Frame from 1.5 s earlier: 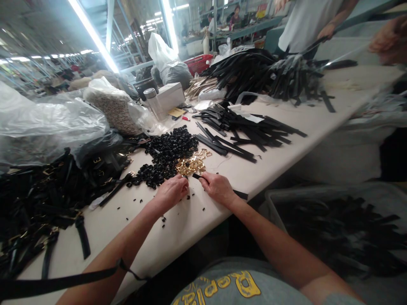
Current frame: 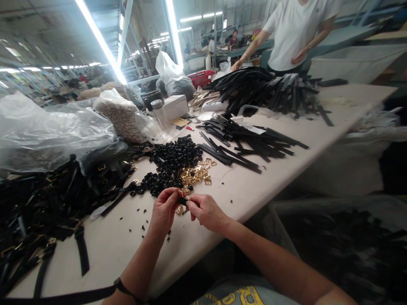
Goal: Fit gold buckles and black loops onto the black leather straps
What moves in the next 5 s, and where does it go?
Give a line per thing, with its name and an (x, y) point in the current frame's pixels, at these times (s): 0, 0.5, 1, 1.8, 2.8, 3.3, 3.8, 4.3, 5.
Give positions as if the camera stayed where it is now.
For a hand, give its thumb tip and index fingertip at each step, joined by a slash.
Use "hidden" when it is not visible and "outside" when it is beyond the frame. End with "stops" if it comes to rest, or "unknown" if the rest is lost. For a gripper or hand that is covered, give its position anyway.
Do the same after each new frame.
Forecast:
black leather strap: (198, 208) (199, 205) (203, 206) (208, 211) (193, 204) (190, 205) (190, 198) (196, 202) (184, 186)
gold buckle: (181, 194) (181, 194) (185, 195) (186, 198) (184, 197) (182, 199) (185, 193) (188, 204) (184, 195)
left hand: (176, 193)/(176, 191) (175, 191)/(176, 193) (182, 199)/(183, 198) (183, 200)/(184, 200) (181, 198)/(173, 182) (179, 196)/(176, 193) (180, 199)/(182, 192) (189, 205)/(189, 202) (184, 198)/(184, 198)
right hand: (190, 204)/(190, 214) (188, 201)/(189, 210) (188, 199)/(190, 208) (190, 200)/(191, 207) (187, 202)/(188, 209) (186, 205)/(186, 209) (185, 195)/(190, 201) (191, 201)/(196, 205) (182, 200)/(182, 193)

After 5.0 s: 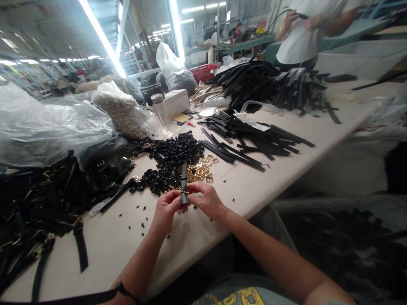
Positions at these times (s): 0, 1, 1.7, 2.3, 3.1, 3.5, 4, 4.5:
black leather strap: (184, 184) (186, 175) (177, 173) (178, 176) (175, 181) (173, 182) (174, 183) (170, 184)
gold buckle: (184, 193) (191, 188) (190, 188) (191, 190) (189, 192) stops
small black loop: hidden (175, 189) (176, 187) (172, 190) (180, 191) (182, 193) (185, 194) (180, 191)
left hand: (185, 196)/(185, 196) (175, 187)/(176, 185) (176, 189)/(173, 185) (173, 192)/(171, 186) (179, 195)/(178, 190) (185, 198)/(182, 192) (186, 197)/(185, 192) (175, 189)/(172, 189)
right hand: (183, 198)/(183, 191) (190, 189)/(194, 191) (189, 190)/(193, 192) (188, 192)/(193, 193) (187, 196)/(190, 198) (188, 195)/(191, 198) (187, 197)/(183, 193) (186, 196)/(187, 197)

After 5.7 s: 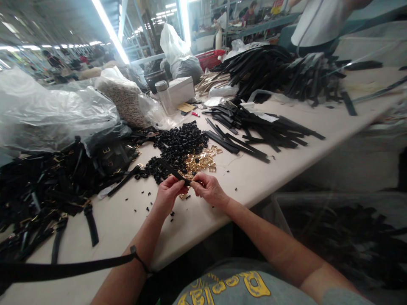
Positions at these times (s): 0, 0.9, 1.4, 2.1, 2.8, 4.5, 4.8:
left hand: (185, 181)/(184, 180) (188, 182)/(187, 179) (192, 183)/(188, 180) (193, 183)/(187, 181) (185, 180)/(186, 178) (148, 180)/(150, 178) (180, 178)/(180, 173)
right hand: (191, 184)/(194, 188) (193, 183)/(196, 188) (191, 182)/(191, 178) (193, 180)/(189, 178) (190, 182)/(193, 182) (242, 149)/(242, 149) (235, 149)/(232, 148)

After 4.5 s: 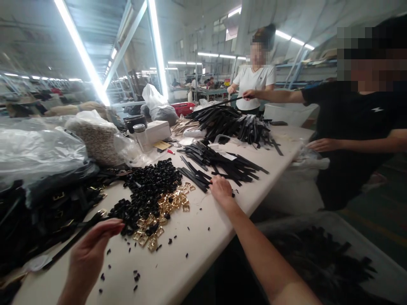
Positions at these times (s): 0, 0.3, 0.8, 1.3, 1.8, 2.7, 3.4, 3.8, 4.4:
black leather strap: (211, 181) (209, 182) (176, 227) (177, 229) (174, 232) (183, 229) (200, 222) (201, 220) (188, 224)
small black loop: hidden (152, 222) (149, 227) (152, 227) (156, 233) (158, 229) (176, 218) (177, 214) (164, 219)
small black loop: hidden hidden hidden hidden hidden hidden hidden (167, 211) (157, 220)
left hand: (110, 231)/(113, 228) (150, 223)/(150, 217) (150, 222)/(151, 218) (151, 224)/(153, 213) (161, 235)/(162, 233) (155, 229)/(160, 236) (144, 222)/(146, 223) (165, 217)/(167, 217) (157, 223)/(152, 226)
right hand: (211, 184)/(211, 184) (204, 185)/(203, 184) (164, 231)/(162, 222) (163, 230)/(162, 228) (166, 232)/(164, 233) (165, 233)/(163, 228) (179, 219)/(180, 221) (180, 216)/(180, 217) (166, 221)/(167, 223)

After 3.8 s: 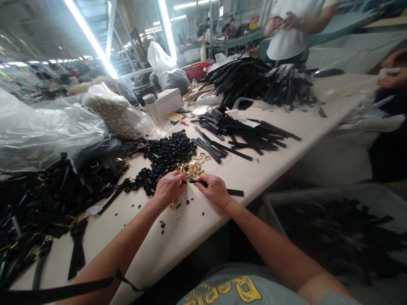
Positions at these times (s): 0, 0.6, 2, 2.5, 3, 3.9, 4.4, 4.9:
black leather strap: (217, 187) (204, 190) (198, 192) (201, 190) stops
small black loop: (193, 181) (181, 185) (183, 191) hidden hidden hidden hidden hidden
small black loop: (184, 178) (175, 186) (175, 190) (180, 184) (181, 186) hidden hidden hidden
gold buckle: hidden hidden hidden (162, 197) (165, 190) (177, 186) (180, 187) (184, 188)
left hand: (183, 184)/(185, 183) (174, 188)/(171, 190) (171, 191)/(170, 191) (165, 201)/(164, 198) (168, 194)/(167, 192) (182, 188)/(180, 186) (185, 190)/(183, 187) (181, 189)/(180, 187)
right hand: (196, 183)/(196, 184) (183, 186)/(184, 188) (182, 192)/(187, 196) (186, 187)/(189, 191) (185, 188)/(190, 192) (182, 190)/(186, 192) stops

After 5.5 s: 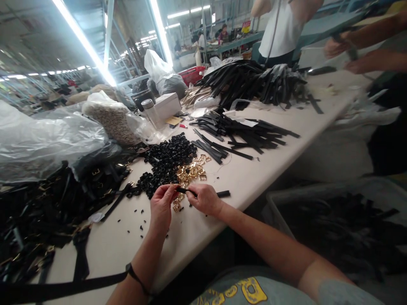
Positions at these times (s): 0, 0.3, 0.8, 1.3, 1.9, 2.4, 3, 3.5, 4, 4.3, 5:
black leather strap: (203, 193) (205, 194) (199, 196) (194, 194) (195, 191) (196, 196) (195, 202) (194, 191) (179, 179) (179, 174) (174, 169)
gold buckle: (175, 188) (183, 189) (179, 191) (184, 191) (188, 188) (186, 197) (183, 202) (185, 195) (178, 189) (180, 181) (184, 185)
left hand: (174, 187)/(173, 188) (183, 192)/(182, 192) (179, 191)/(178, 192) (182, 190)/(174, 179) (170, 190)/(182, 189) (187, 203)/(188, 190) (191, 209)/(182, 203) (185, 198)/(183, 202) (178, 192)/(180, 193) (182, 191)/(183, 190) (152, 200)/(153, 199)
right hand: (188, 193)/(191, 198) (187, 190)/(190, 197) (186, 195)/(187, 199) (186, 195)/(188, 200) (188, 192)/(194, 199) (187, 197)/(193, 204) (186, 205)/(193, 210) (187, 196)/(194, 195) (182, 192)/(183, 189) (179, 188)/(176, 190) (183, 188)/(185, 193)

